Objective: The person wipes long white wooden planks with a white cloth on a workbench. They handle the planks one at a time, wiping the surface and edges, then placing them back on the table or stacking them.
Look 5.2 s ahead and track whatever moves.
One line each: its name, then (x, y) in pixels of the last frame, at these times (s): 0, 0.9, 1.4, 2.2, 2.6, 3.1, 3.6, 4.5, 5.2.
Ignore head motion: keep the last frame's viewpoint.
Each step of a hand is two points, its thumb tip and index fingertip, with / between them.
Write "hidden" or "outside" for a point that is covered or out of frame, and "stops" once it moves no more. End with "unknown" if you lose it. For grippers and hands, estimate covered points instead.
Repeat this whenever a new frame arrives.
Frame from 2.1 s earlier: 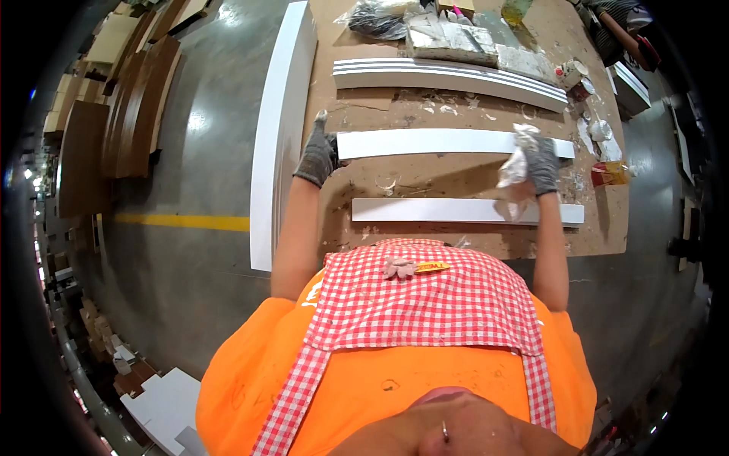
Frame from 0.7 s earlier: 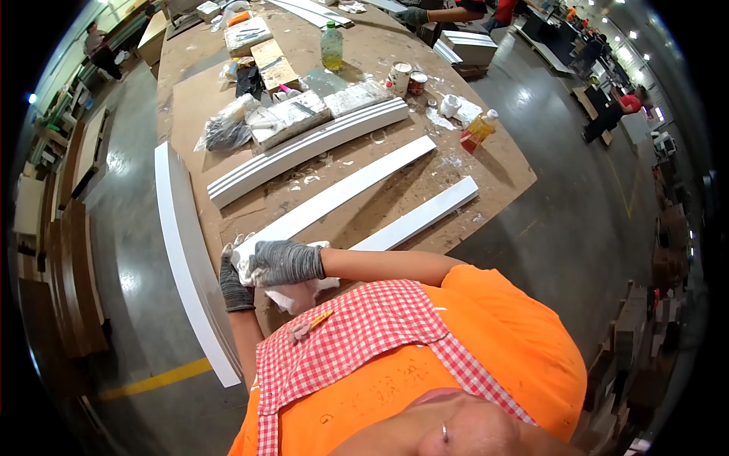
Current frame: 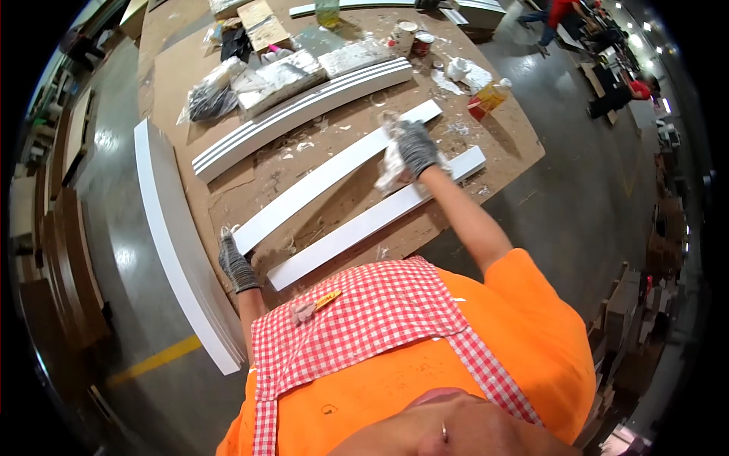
long white wooden plank: (339, 168) (338, 166) (330, 163) (332, 165) (331, 166) (328, 165) (331, 163) (307, 160) (304, 161)
white cloth: (394, 157) (352, 178) (306, 242) (310, 227) stops
thin metal scraper blade: (296, 68) (296, 68) (296, 68) (296, 66) (304, 64) (392, 123) (442, 104) (362, 125) (232, 203)
left hand: (223, 232)/(236, 227) (224, 231)/(237, 228) (216, 225)/(230, 218) (213, 228)/(231, 222) (223, 227)/(235, 219) (230, 228)/(235, 222) (228, 229)/(232, 223) (197, 221)/(213, 205) (188, 228)/(217, 205)
right hand: (392, 155)/(395, 123) (344, 182)/(341, 169) (304, 248)/(291, 222) (300, 71)/(306, 62) (315, 69)/(316, 63) (397, 132)/(401, 129) (448, 109)/(453, 110) (371, 133)/(373, 130) (245, 211)/(247, 203)

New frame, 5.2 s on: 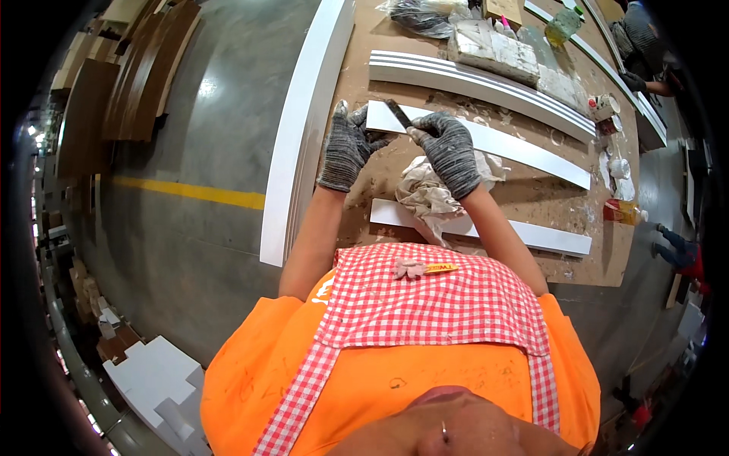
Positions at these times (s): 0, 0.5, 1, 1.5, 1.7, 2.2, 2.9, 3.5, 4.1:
long white wooden plank: (492, 140) (490, 142) (495, 142) (491, 145) (496, 144) (490, 148) (482, 159) (486, 163) (480, 167)
thin metal scraper blade: (401, 116) (371, 119) (379, 115) (529, 146) (432, 124) (565, 166) (497, 150) (374, 138) (524, 59)
left hand: (338, 103)/(380, 105) (334, 107)/(384, 112) (331, 108)/(376, 114) (375, 135)/(379, 115) (372, 146)/(379, 124) (361, 126)/(367, 121) (326, 116)/(349, 102) (347, 108)/(377, 117) (350, 123)/(373, 134)
right hand: (409, 134)/(415, 128) (385, 137)/(388, 129) (390, 132)/(395, 130) (528, 161)/(533, 160) (438, 137)/(442, 133) (564, 174)/(565, 177) (596, 192)/(591, 196) (387, 151)/(392, 143) (528, 66)/(536, 62)

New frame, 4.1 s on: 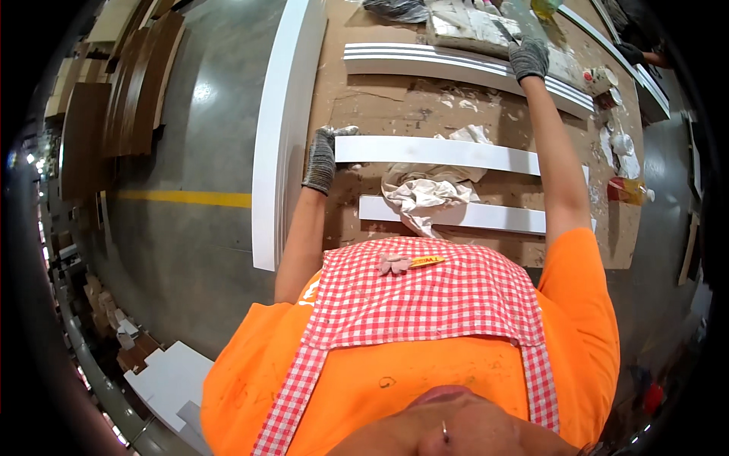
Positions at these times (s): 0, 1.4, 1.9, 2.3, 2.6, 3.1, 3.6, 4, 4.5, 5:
long white wooden plank: (469, 154) (469, 142) (474, 143) (479, 142) (473, 149) (471, 146) (473, 145) (468, 143) (477, 141) (479, 143)
white cloth: (428, 192) (368, 157) (523, 167) (428, 142) (481, 154) (549, 166) (428, 128) (339, 153) (443, 207) (378, 150)
left hand: (330, 124)/(356, 131) (323, 123)/(336, 123) (334, 114)/(343, 116) (329, 116)/(338, 118) (330, 126)/(338, 125) (331, 122)/(347, 122) (307, 118)/(348, 112) (291, 122)/(332, 111) (324, 119)/(334, 113) (330, 131)/(333, 131)
right hand: (511, 41)/(520, 36) (362, 155)/(367, 132) (552, 151)/(561, 150) (409, 151)/(419, 115) (508, 155)/(523, 134) (574, 167)/(579, 155) (406, 160)/(422, 119) (348, 183)/(333, 156) (455, 200)/(448, 176) (382, 168)/(372, 136)

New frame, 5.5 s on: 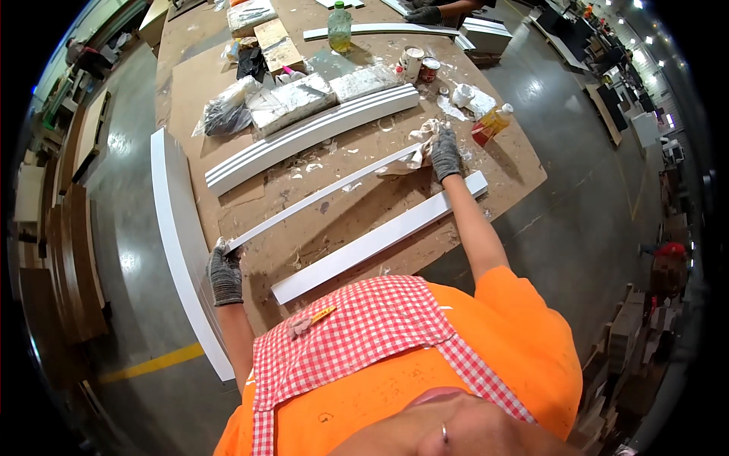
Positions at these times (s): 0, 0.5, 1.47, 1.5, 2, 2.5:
long white wooden plank: (333, 187) (338, 195) (338, 182) (338, 182) (335, 199) (358, 198)
white cloth: (421, 148) (428, 131) (366, 172) (366, 173) (334, 200) (365, 201)
left hand: (218, 241)/(224, 241) (226, 252)/(230, 246) (208, 244)/(212, 237) (207, 242)/(211, 237) (222, 259)/(225, 248) (237, 258)/(238, 243)
right hand: (425, 139)/(428, 125) (441, 121)/(444, 106) (370, 161)/(381, 155) (371, 160)/(382, 154) (319, 200)/(338, 191) (361, 192)/(357, 170)

